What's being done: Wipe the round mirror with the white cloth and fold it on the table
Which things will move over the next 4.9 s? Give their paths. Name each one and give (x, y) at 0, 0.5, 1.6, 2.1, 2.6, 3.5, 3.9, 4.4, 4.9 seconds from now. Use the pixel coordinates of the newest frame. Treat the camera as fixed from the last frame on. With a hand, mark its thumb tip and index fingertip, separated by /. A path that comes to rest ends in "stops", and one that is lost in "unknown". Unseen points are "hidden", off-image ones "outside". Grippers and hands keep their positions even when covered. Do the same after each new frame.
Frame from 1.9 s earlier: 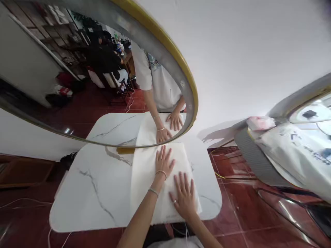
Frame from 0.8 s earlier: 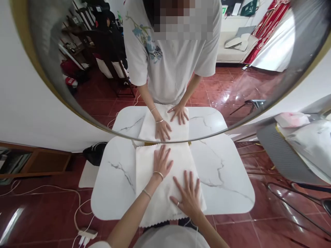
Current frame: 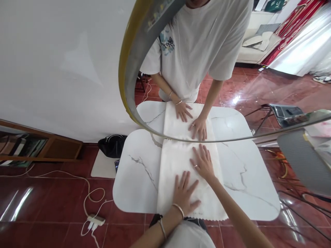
white cloth: (190, 179) (169, 177) (156, 166) (156, 161) (155, 156) (158, 182) (151, 157) (159, 181) (194, 180)
left hand: (202, 203)/(198, 180) (180, 201)/(178, 178) (150, 143)/(151, 135) (152, 147)/(150, 137) (153, 137)/(151, 129) (145, 185)/(141, 173) (139, 158)/(136, 148) (143, 191)/(138, 180) (174, 164)/(172, 157)
right hand: (193, 159)/(195, 147) (171, 158)/(173, 146) (157, 145)/(160, 136) (156, 143)/(157, 136) (156, 137)/(159, 129) (156, 194)/(153, 180) (147, 163)/(148, 155) (155, 210)/(150, 192) (189, 199)/(188, 183)

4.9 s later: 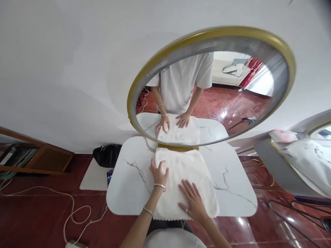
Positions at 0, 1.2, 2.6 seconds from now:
white cloth: (184, 183) (229, 100) (211, 92)
left hand: (166, 169)/(165, 162) (196, 36)/(207, 36) (191, 55)/(193, 37)

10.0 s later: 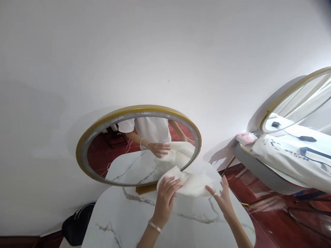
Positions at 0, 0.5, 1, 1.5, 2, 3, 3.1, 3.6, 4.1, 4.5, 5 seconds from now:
white cloth: (189, 183) (173, 225) (173, 227) (173, 230) (169, 233) (177, 241) (178, 242) (188, 224) (199, 202) (218, 179) outside
left hand: (175, 191)/(182, 187) outside outside outside/(158, 235) outside outside outside outside (163, 207)/(159, 206) (173, 197)/(173, 192) outside
right hand: (208, 185)/(223, 175) (196, 224)/(188, 222) (191, 224)/(181, 225) (188, 220)/(180, 224) (197, 217)/(198, 223) outside outside (227, 213)/(226, 212) (236, 177)/(233, 175) (269, 163)/(261, 161) (314, 227)/(299, 220)

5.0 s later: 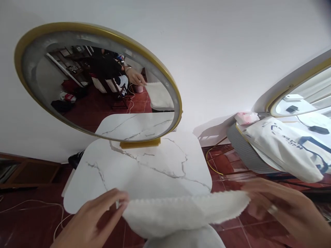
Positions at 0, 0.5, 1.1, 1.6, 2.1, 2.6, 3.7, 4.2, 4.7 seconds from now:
white cloth: (181, 212) (180, 172) (176, 161) (179, 170) (179, 154) (183, 171) (181, 169) (180, 170) (178, 172)
left hand: (131, 198)/(133, 202) (159, 151)/(159, 146) (168, 140)/(164, 139) (167, 152)/(164, 143) (172, 136)/(172, 133) (180, 176)/(177, 164) (175, 183)/(173, 170) (161, 150)/(164, 149) (167, 153)/(164, 144)
right hand: (253, 197)/(244, 190) (195, 139)/(195, 139) (172, 140)/(174, 134) (173, 152)/(174, 143) (179, 135)/(182, 130) (190, 164)/(193, 152) (188, 173)/(191, 159) (188, 175)/(190, 161) (186, 178)/(182, 166)

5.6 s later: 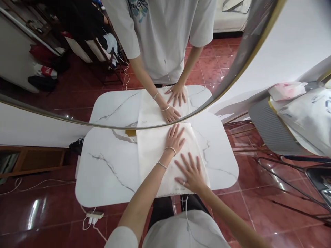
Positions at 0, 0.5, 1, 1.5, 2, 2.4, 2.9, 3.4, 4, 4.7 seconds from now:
white cloth: (171, 160) (132, 170) (159, 164) (132, 167) (120, 170) (119, 158) (119, 163) (119, 151) (113, 177) (122, 164)
left hand: (185, 140)/(185, 128) (149, 148)/(149, 136) (174, 145)/(174, 132) (149, 147)/(149, 135) (116, 151)/(116, 140) (111, 140)/(110, 131) (120, 154)/(118, 141) (118, 139)/(117, 129) (104, 189)/(95, 177) (115, 171)/(111, 159)
right hand: (175, 179)/(175, 161) (131, 203)/(133, 176) (160, 192)/(159, 170) (134, 197)/(132, 174) (130, 167)/(127, 155) (123, 139)/(125, 127) (122, 145)/(120, 135) (119, 134)/(122, 124) (108, 195)/(103, 181) (119, 175)/(114, 163)

